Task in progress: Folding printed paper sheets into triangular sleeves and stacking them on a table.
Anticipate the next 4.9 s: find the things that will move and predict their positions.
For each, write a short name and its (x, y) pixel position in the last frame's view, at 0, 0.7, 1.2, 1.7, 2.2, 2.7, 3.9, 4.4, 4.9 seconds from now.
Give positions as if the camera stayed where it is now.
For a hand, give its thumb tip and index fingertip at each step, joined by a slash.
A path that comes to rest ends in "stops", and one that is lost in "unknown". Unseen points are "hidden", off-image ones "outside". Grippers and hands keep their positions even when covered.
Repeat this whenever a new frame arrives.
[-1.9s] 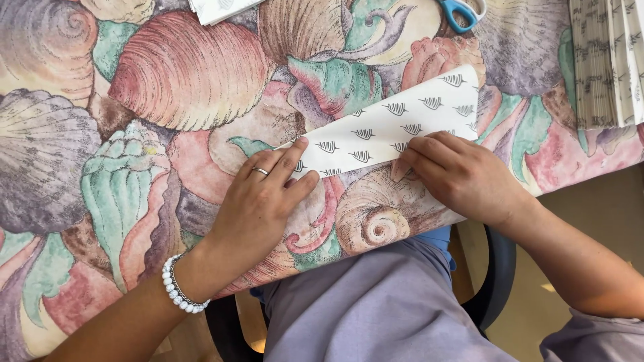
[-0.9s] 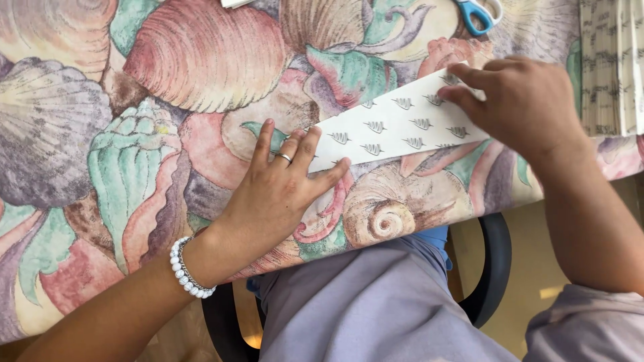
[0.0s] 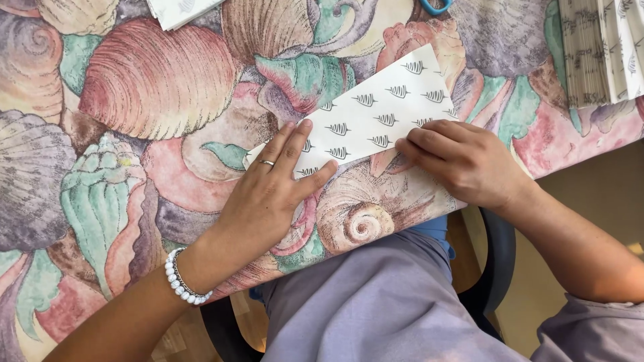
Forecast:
folded leaf-print paper sleeve: (367, 118) (360, 118) (376, 115) (360, 121) (355, 139) (358, 119) outside stops
left hand: (279, 188)/(333, 162) (287, 186)/(336, 162) (279, 181)/(332, 165) (289, 164)/(310, 91) (291, 152)/(286, 156) (357, 114)/(328, 112) (218, 13)/(219, 6) outside outside
right hand: (415, 150)/(402, 144) (346, 148)/(332, 106) (402, 66)/(409, 37) (354, 90)/(341, 74) (384, 109)/(396, 102) (398, 112)/(412, 114) (264, 0)/outside outside outside

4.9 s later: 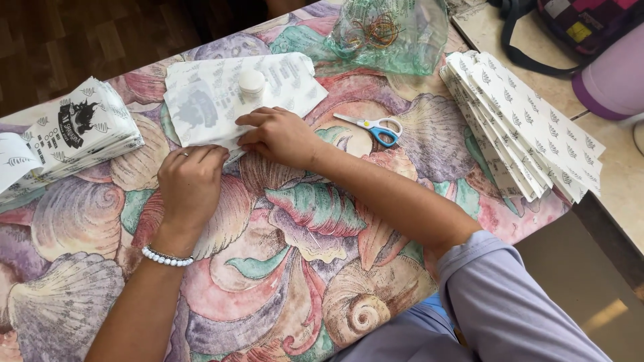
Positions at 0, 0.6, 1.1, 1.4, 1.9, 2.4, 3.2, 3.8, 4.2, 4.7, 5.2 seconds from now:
white printed paper sheets with logo: (236, 105) (227, 106) (223, 114) (220, 95) (220, 143) (231, 153) (142, 230) (218, 198) (226, 188) (229, 197) (249, 202)
small white jar: (251, 85) (251, 85) (251, 85) (251, 85) (251, 85) (253, 103) (250, 114) stops
left hand: (227, 154)/(225, 152) (222, 154)/(219, 154) (224, 151)/(213, 140) (187, 129)/(145, 127) (136, 121)/(192, 108) (199, 144)/(196, 132) (82, 255)/(53, 226) (173, 241)/(161, 229) (183, 244)/(171, 226) (174, 247)/(149, 239) (173, 245)/(174, 239)
right hand: (245, 146)/(241, 145) (245, 120)/(243, 119) (241, 139)/(244, 136) (247, 103)/(250, 98) (231, 188)/(228, 168) (250, 112)/(256, 92) (355, 180)/(254, 123) (322, 188)/(317, 152) (331, 183)/(335, 134) (329, 199)/(345, 124) (328, 192)/(338, 122)

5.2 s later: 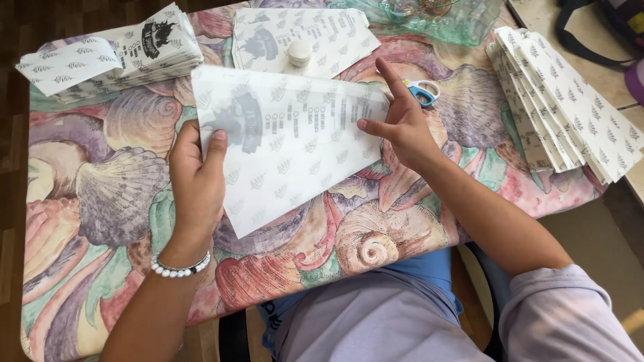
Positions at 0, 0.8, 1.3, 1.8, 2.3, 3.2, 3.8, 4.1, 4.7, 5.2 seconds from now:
white printed paper sheets with logo: (284, 136) (291, 115) (283, 130) (285, 130) (286, 130) (357, 124) (329, 101) (344, 95) (333, 92) (320, 94)
left hand: (222, 132)/(223, 128) (217, 133)/(212, 115) (223, 133)/(230, 131) (214, 133)/(216, 136) (212, 124)/(216, 127) (282, 107)/(290, 113) (278, 102)/(284, 111) (263, 85)/(267, 103) (251, 91)/(259, 89) (256, 89)/(260, 81)
right hand: (359, 123)/(379, 60) (356, 122)/(368, 74) (359, 123)/(366, 80) (357, 122)/(370, 81) (355, 123)/(364, 94) (406, 153)/(424, 121) (379, 89)/(378, 78) (411, 111)/(416, 55) (393, 104)/(401, 93) (400, 80)/(434, 27)

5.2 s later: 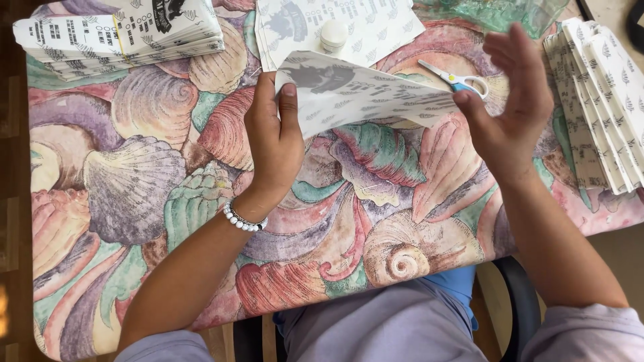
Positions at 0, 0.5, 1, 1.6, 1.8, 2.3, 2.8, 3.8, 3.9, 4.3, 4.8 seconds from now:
white printed paper sheets with logo: (360, 95) (365, 136) (368, 192) (365, 193) (365, 193) (365, 194) (374, 196) (378, 195) stops
left hand: (288, 85)/(291, 74) (289, 137)/(283, 162) (321, 132)/(324, 133) (308, 131)/(309, 137) (312, 135)/(316, 136) (310, 136)/(309, 139) (322, 155)/(337, 133) (320, 166)/(344, 141) (320, 164)/(345, 139) (324, 162)/(355, 138) (328, 164)/(355, 136)
right hand: (458, 85)/(514, 26) (423, 87)/(420, 93) (371, 135)/(364, 130) (378, 133)/(359, 130) (377, 139)/(353, 136) (376, 141)/(344, 137) (376, 140)/(346, 140) (425, 151)/(395, 144) (427, 150)/(395, 144) (425, 152)/(394, 146) (485, 146)/(476, 163)

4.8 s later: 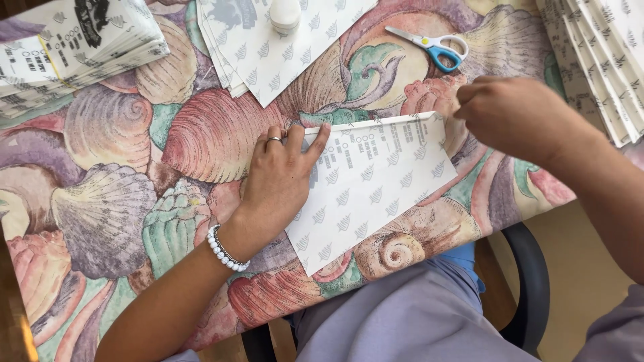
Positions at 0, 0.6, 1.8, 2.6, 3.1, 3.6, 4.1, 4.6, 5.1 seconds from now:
white printed paper sheets with logo: (364, 184) (364, 185) (355, 184) (376, 110) (292, 80) (282, 102) (365, 153) (357, 151) (360, 140)
left hand: (302, 160)/(326, 126) (296, 158)/(310, 129) (294, 157)/(314, 134) (343, 120)/(332, 115) (239, 141)/(241, 139) (262, 182)/(238, 155) (287, 156)/(281, 143) (268, 152)/(274, 148) (276, 170)/(283, 162)
right hand: (469, 114)/(462, 133) (438, 126)/(431, 127) (413, 129)/(394, 127) (518, 101)/(478, 7) (349, 110)/(350, 93) (358, 110)/(363, 102) (356, 110)/(348, 99) (339, 117)/(331, 75) (346, 214)/(329, 203)

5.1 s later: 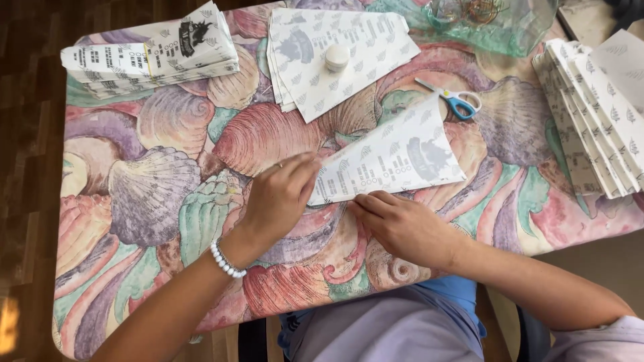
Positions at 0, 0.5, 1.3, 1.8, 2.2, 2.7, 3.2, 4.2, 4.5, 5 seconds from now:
white printed paper sheets with logo: (390, 159) (393, 170) stops
left hand: (314, 174)/(320, 169) (322, 202)/(325, 200) (326, 206)/(328, 201) (330, 206)/(327, 202) (327, 210)/(330, 203) (325, 208)/(330, 203) (325, 212)/(334, 204) (328, 214)/(338, 206) (328, 214)/(339, 204) (319, 204)/(337, 201)
right hand: (370, 221)/(355, 209) (366, 220)/(352, 211) (363, 196)/(362, 200) (368, 197)/(368, 199) (387, 197)/(383, 196) (415, 194)/(406, 195) (428, 187)/(425, 187) (425, 193)/(415, 193) (424, 195)/(422, 194) (427, 195)/(421, 196)

